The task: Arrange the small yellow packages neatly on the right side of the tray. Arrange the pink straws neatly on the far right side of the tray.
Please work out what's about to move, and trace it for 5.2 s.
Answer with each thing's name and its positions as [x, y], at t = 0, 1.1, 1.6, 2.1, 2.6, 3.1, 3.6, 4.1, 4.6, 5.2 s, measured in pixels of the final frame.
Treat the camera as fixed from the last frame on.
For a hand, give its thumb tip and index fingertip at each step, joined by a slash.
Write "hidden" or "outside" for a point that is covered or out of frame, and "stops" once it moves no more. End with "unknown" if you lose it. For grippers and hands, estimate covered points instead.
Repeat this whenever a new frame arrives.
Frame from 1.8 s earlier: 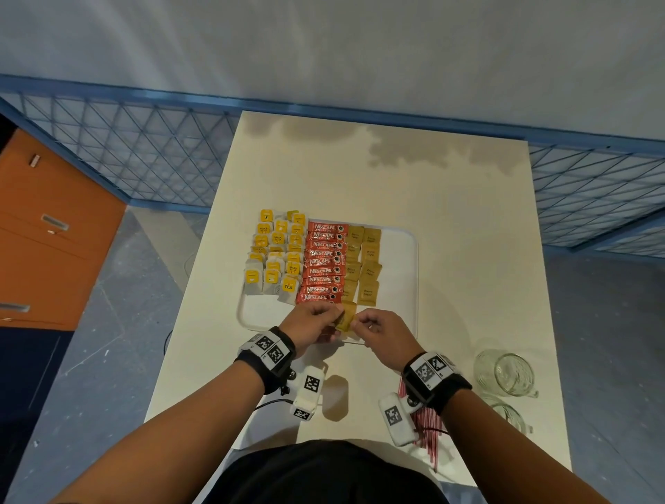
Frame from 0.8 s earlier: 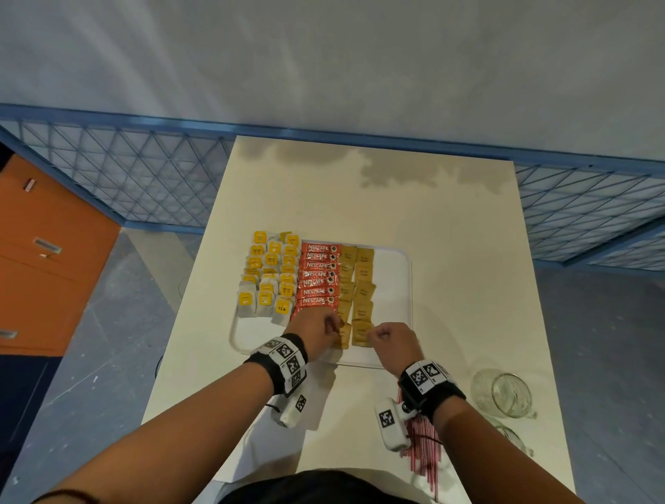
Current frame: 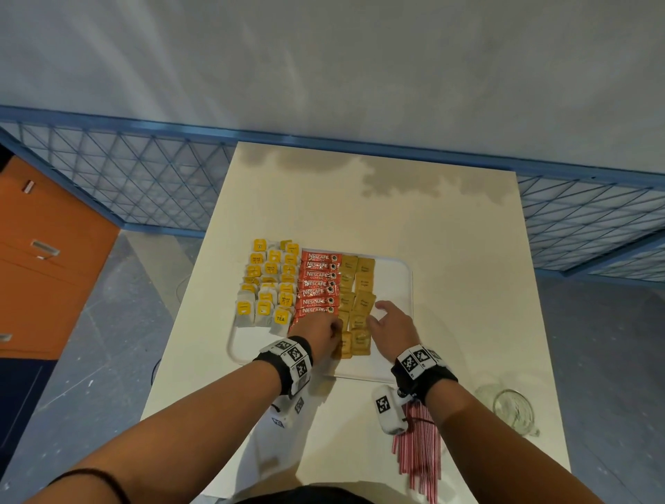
bunch of pink straws: [419, 449] [419, 449] [436, 482] [411, 487] [365, 452] [366, 440] [364, 431] [359, 422] [354, 415] [354, 415]
left hand: [337, 333]/[341, 333] [355, 371]/[357, 364] [369, 428]/[379, 404] [365, 424]/[387, 393] [346, 422]/[346, 398] [350, 436]/[354, 396] [354, 422]/[350, 409] [349, 405]/[345, 403] [359, 416]/[347, 417] [384, 420]/[360, 429]
right hand: [370, 315]/[373, 304] [391, 367]/[406, 352] [412, 449]/[429, 417] [407, 453]/[397, 408] [355, 432]/[353, 423] [361, 463]/[375, 401] [366, 427]/[371, 419] [368, 409]/[367, 405] [366, 409]/[364, 395] [363, 366]/[369, 384]

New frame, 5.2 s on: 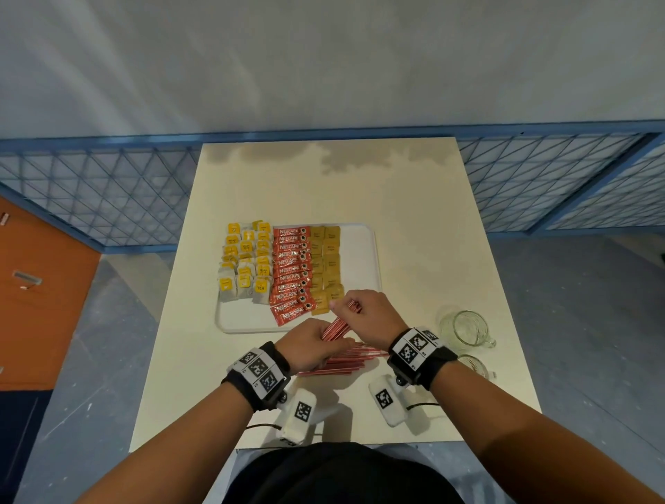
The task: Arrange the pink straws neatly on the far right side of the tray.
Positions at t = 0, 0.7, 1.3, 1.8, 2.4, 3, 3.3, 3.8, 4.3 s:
bunch of pink straws: [340, 324] [331, 316] [348, 297] [348, 278] [349, 245] stops
left hand: [355, 341]/[336, 352] [320, 284]/[334, 310] [344, 299]/[347, 318] [349, 287]/[350, 306] [341, 256]/[335, 269] [333, 252]/[330, 252] [341, 261]/[336, 253] [343, 257]/[340, 252] [344, 254]/[344, 238]
right hand: [331, 300]/[339, 315] [345, 284]/[357, 311] [352, 269]/[351, 282] [343, 274]/[350, 291] [343, 234]/[364, 242] [337, 241]/[355, 244] [354, 238]/[366, 244] [359, 253]/[361, 253] [349, 275]/[353, 251]

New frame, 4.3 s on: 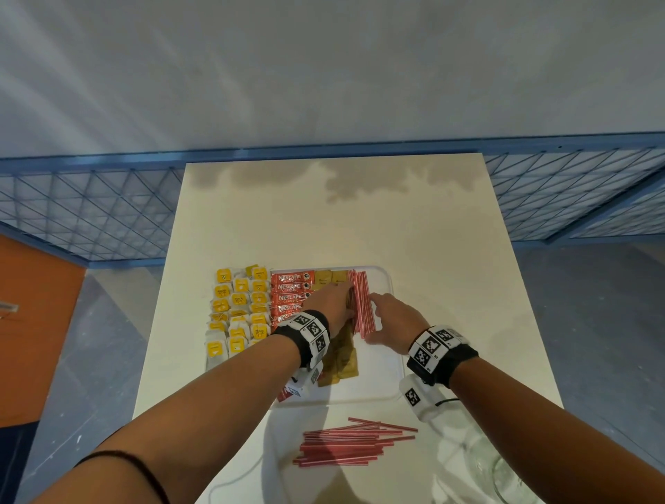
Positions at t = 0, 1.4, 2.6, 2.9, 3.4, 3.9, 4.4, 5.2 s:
bunch of pink straws: [346, 444] [358, 443] [361, 433] [363, 435] [360, 433] [369, 410] [362, 417] [356, 393]
left hand: [356, 310]/[355, 287] [347, 463]/[345, 427] [353, 440]/[344, 429] [353, 446]/[345, 433] [364, 448]/[350, 443] [366, 432]/[352, 450] [377, 445]/[356, 448] [354, 425]/[354, 418]
right hand: [363, 336]/[366, 303] [370, 470]/[378, 425] [382, 444]/[384, 448] [390, 456]/[387, 452] [374, 429]/[367, 426] [383, 369]/[382, 396] [362, 374]/[365, 413] [376, 356]/[389, 387]

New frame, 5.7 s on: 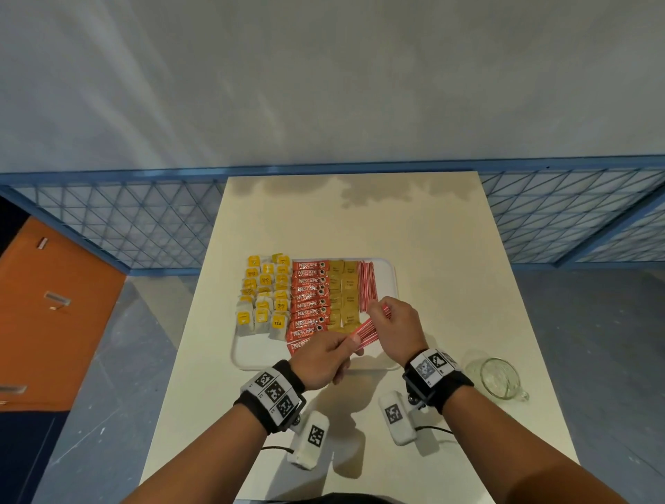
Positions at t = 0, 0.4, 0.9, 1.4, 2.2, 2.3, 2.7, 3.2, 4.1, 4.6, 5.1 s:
bunch of pink straws: [367, 330] [362, 299] [374, 289] [378, 288] [382, 297] [382, 297] [383, 292] [381, 287] stops
left hand: [357, 334]/[358, 359] [356, 311]/[357, 332] [374, 295]/[367, 316] [362, 293]/[363, 280] [379, 293]/[368, 297] [379, 288]/[369, 292] [375, 277]/[373, 285] [371, 303]/[374, 289] [375, 308]/[378, 279] stops
right hand: [372, 300]/[377, 322] [364, 284]/[367, 309] [364, 280]/[376, 294] [369, 277]/[383, 272] [388, 295]/[395, 302] [389, 294]/[394, 299] [389, 288]/[388, 287] [381, 320]/[379, 293] [384, 313]/[383, 283] [383, 314]/[383, 282] [388, 312]/[384, 283]

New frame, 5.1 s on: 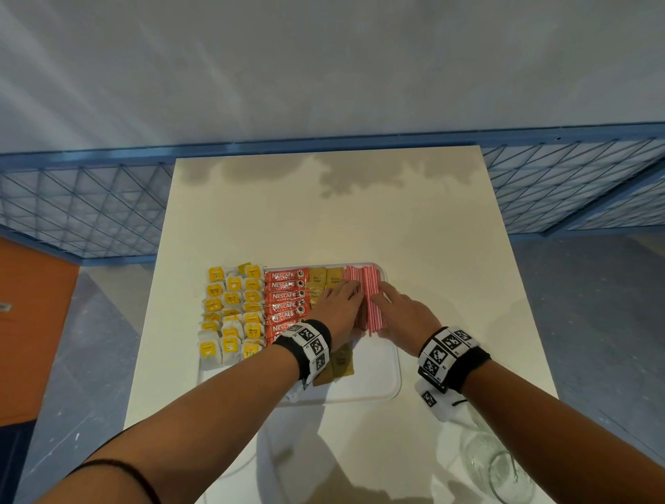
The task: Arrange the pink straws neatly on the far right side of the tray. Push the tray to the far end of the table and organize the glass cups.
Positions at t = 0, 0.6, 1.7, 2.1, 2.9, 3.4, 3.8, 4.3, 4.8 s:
bunch of pink straws: [354, 290] [354, 290] [354, 302] [355, 301] [339, 300] [326, 258] [318, 214] [309, 179] [305, 178]
bunch of pink straws: [373, 299] [372, 298] [374, 302] [374, 301] [361, 300] [348, 258] [339, 213] [328, 178] [320, 177]
white tray with packets: [296, 333] [296, 333] [300, 338] [300, 338] [279, 340] [258, 299] [254, 250] [254, 207] [253, 205]
left hand: [364, 328]/[364, 289] [364, 329]/[365, 290] [231, 370]/[198, 355] [211, 360]/[201, 386] [200, 358]/[193, 355] [171, 319]/[165, 312] [170, 268]/[167, 262] [187, 216]/[184, 218] [195, 213]/[183, 222]
right hand: [381, 331]/[375, 295] [368, 330]/[372, 293] [378, 360]/[402, 338] [381, 354]/[397, 347] [347, 355]/[374, 340] [325, 327]/[368, 297] [319, 273]/[356, 249] [307, 224]/[337, 208] [301, 219]/[333, 208]

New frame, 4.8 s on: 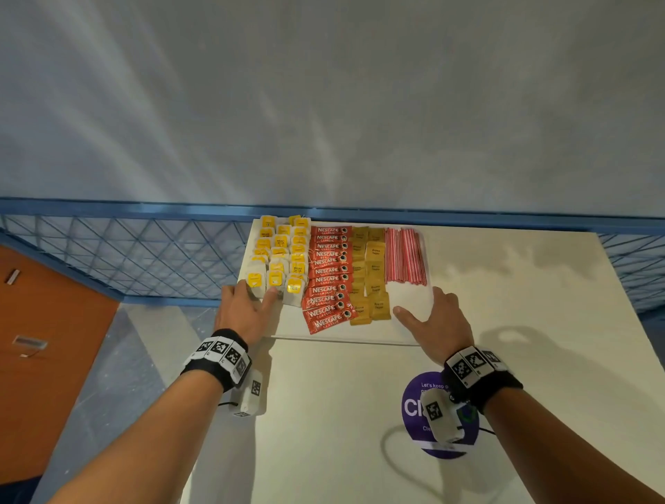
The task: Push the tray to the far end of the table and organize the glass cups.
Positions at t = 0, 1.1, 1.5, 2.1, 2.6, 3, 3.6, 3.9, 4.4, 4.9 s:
left hand: [275, 288]/[257, 294] [294, 335]/[254, 293] [295, 335]/[255, 294] [348, 457]/[341, 420] outside outside outside outside outside outside
right hand: [397, 308]/[428, 294] [399, 341]/[427, 314] [402, 337]/[432, 308] [488, 478]/[484, 440] outside outside outside outside outside outside

